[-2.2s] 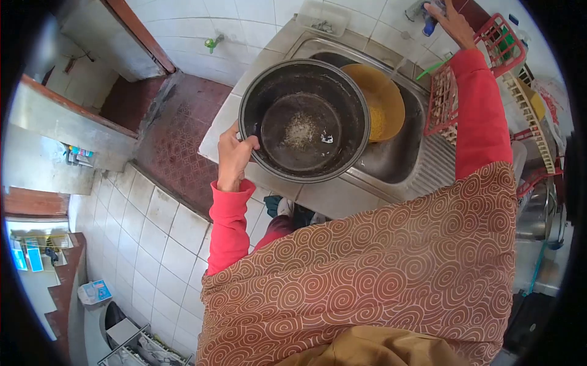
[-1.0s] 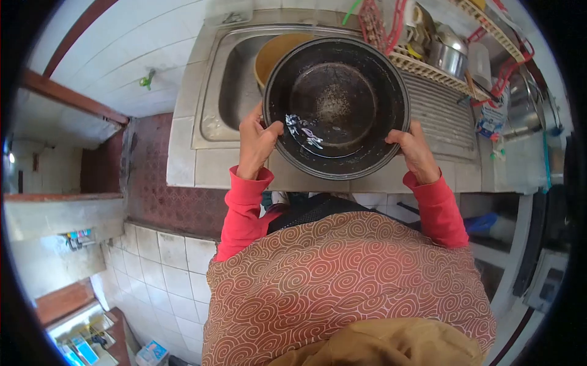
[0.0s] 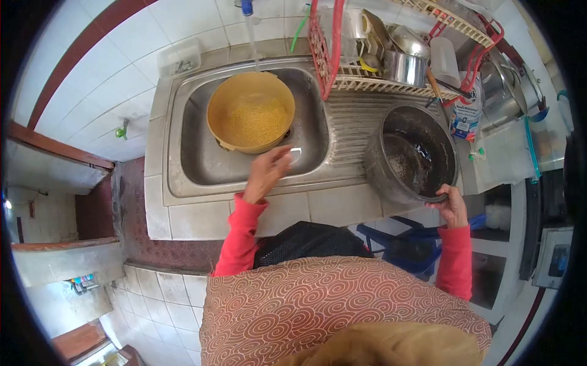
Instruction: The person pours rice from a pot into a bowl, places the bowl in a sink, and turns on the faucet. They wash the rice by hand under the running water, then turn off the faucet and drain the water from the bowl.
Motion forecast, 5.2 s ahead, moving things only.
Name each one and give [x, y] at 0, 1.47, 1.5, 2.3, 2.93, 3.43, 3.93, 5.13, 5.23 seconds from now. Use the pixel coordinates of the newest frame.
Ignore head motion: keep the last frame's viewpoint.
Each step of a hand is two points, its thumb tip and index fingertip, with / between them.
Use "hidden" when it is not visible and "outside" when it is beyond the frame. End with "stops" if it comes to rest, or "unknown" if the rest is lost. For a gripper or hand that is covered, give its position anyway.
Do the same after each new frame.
black rice cooker pot: [411, 156] [380, 141] stops
left hand: [289, 157]/[289, 148] [258, 227]/[253, 204] [258, 230]/[251, 204] [246, 312]/[247, 293] [128, 162]/[140, 156] [90, 126]/[93, 125] [78, 140]/[77, 136] [215, 252]/[231, 254] [213, 253]/[229, 253]
right hand: [440, 189]/[438, 189] [281, 71]/[268, 75] [273, 57]/[259, 64] [269, 38]/[265, 44] [222, 227]/[221, 211] [141, 262]/[139, 256] [138, 330]/[143, 339] outside outside

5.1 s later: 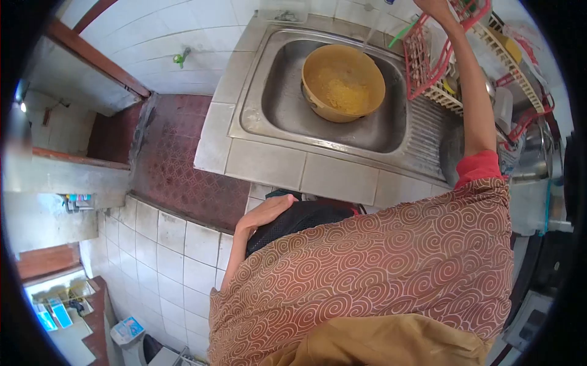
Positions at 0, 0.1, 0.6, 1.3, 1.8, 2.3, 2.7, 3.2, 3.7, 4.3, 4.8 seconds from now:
left hand: [291, 197]/[297, 205] [292, 196]/[298, 203] [290, 178]/[293, 190] [258, 120]/[256, 122] [259, 121]/[257, 124] [320, 100]/[310, 94] [328, 93]/[321, 84] [334, 103]/[319, 102] [334, 95]/[319, 104] [319, 89]/[323, 94] [340, 113]/[339, 108]

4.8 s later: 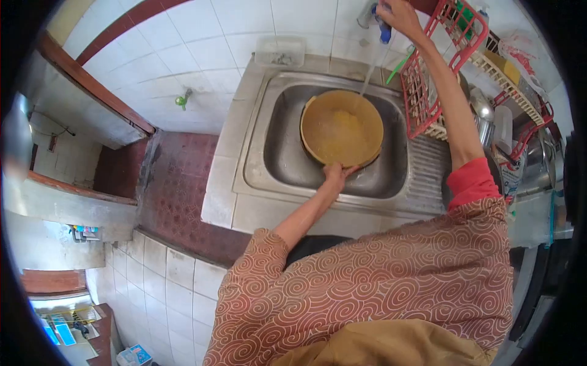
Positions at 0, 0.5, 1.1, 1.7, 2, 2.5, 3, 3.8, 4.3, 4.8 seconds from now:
left hand: [341, 161]/[340, 155] [322, 149]/[322, 149] [319, 149]/[317, 151] [252, 147]/[251, 148] stops
right hand: [381, 10]/[385, 5] [382, 9]/[386, 4] outside/[395, 6] [381, 9]/outside [381, 7]/outside [398, 64]/[404, 52] [384, 209]/[392, 199] [460, 195]/[473, 186] [466, 193]/[473, 191] [456, 187]/[465, 181]

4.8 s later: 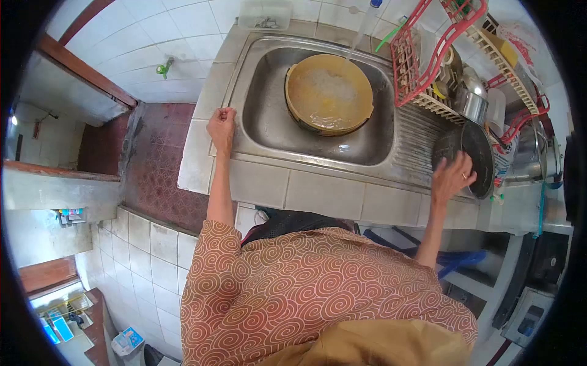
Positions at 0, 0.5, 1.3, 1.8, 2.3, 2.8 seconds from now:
right hand: [445, 158]/[456, 153] [353, 107]/[356, 97] outside stops

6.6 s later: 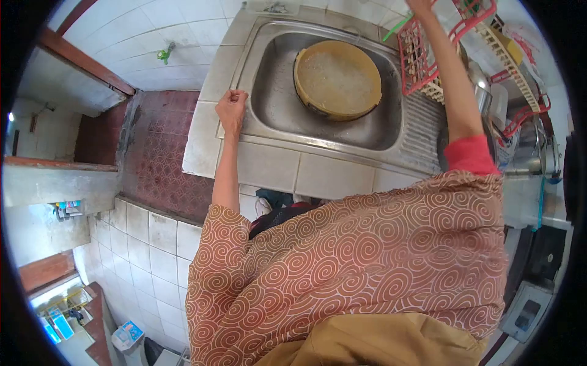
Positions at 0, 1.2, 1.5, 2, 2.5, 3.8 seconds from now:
left hand: [244, 94]/[242, 94] [243, 92]/[241, 92] [243, 92]/[241, 92] [243, 93]/[240, 92] [268, 79]/[263, 75] [327, 90]/[322, 95]
right hand: outside [312, 101]/[312, 100] [319, 84]/[320, 87] [317, 81]/[317, 77] [319, 106]/[311, 105] [324, 86]/[322, 86]

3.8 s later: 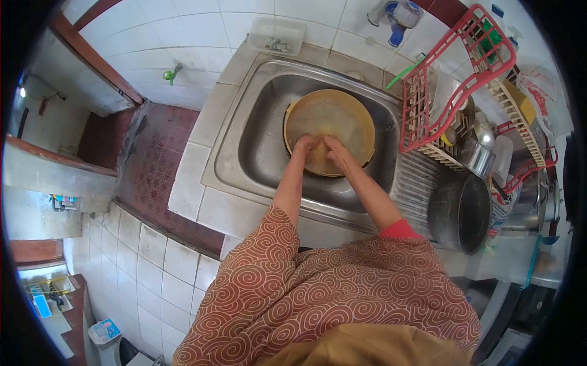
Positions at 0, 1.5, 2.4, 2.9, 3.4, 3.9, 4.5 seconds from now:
left hand: [320, 141]/[315, 145] [310, 131]/[301, 120] [316, 131]/[314, 126] [320, 149]/[315, 133] [316, 129]/[314, 127] [329, 135]/[319, 131] [317, 134]/[314, 130]
right hand: [318, 135]/[317, 134] [306, 152]/[303, 149] [337, 138]/[337, 133] [332, 145]/[336, 138] [334, 141]/[333, 135] [339, 145]/[337, 142] [337, 150]/[335, 150]

